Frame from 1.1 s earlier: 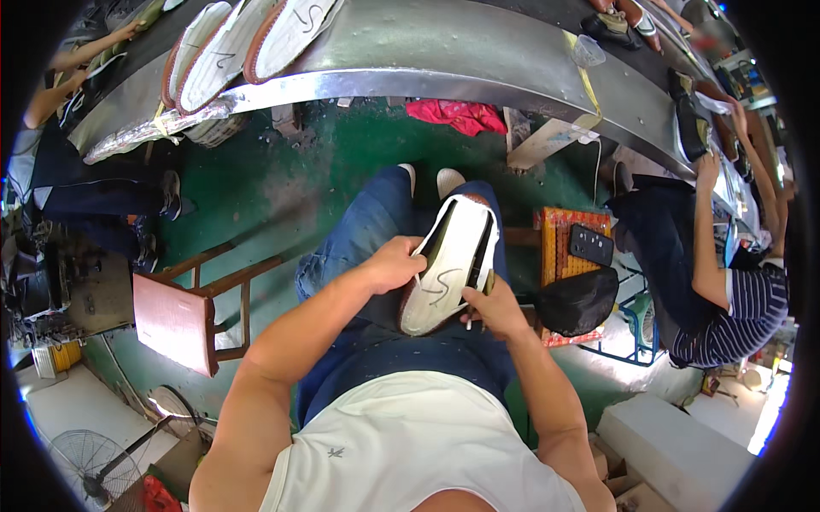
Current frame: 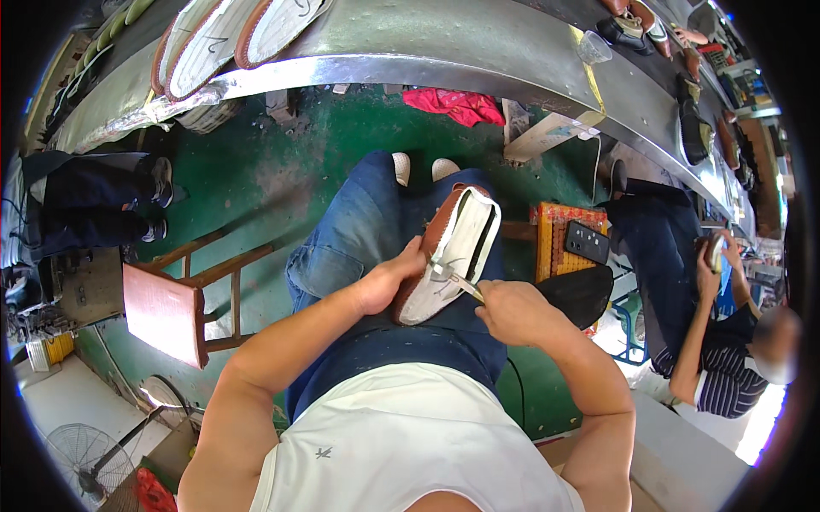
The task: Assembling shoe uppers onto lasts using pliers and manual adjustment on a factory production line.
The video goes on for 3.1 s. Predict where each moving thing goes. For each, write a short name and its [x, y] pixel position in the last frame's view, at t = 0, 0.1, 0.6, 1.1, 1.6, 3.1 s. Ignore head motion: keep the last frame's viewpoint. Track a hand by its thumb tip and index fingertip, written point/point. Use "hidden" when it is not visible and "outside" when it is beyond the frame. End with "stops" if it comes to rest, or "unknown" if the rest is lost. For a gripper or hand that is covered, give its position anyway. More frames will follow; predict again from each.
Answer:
metal lasting pliers: [466, 287] [459, 287] [473, 255] [472, 234] [488, 276] [460, 283]
left hand: [418, 258]/[424, 243] [410, 237]/[418, 239] [428, 252]/[426, 223] [443, 272]/[453, 235] [417, 296]/[417, 235] [442, 236]/[440, 220]
right hand: [480, 313]/[486, 296] [467, 313]/[474, 298] [484, 280]/[491, 266] [477, 253]/[485, 247] [486, 301]/[484, 300] [452, 298]/[446, 306]

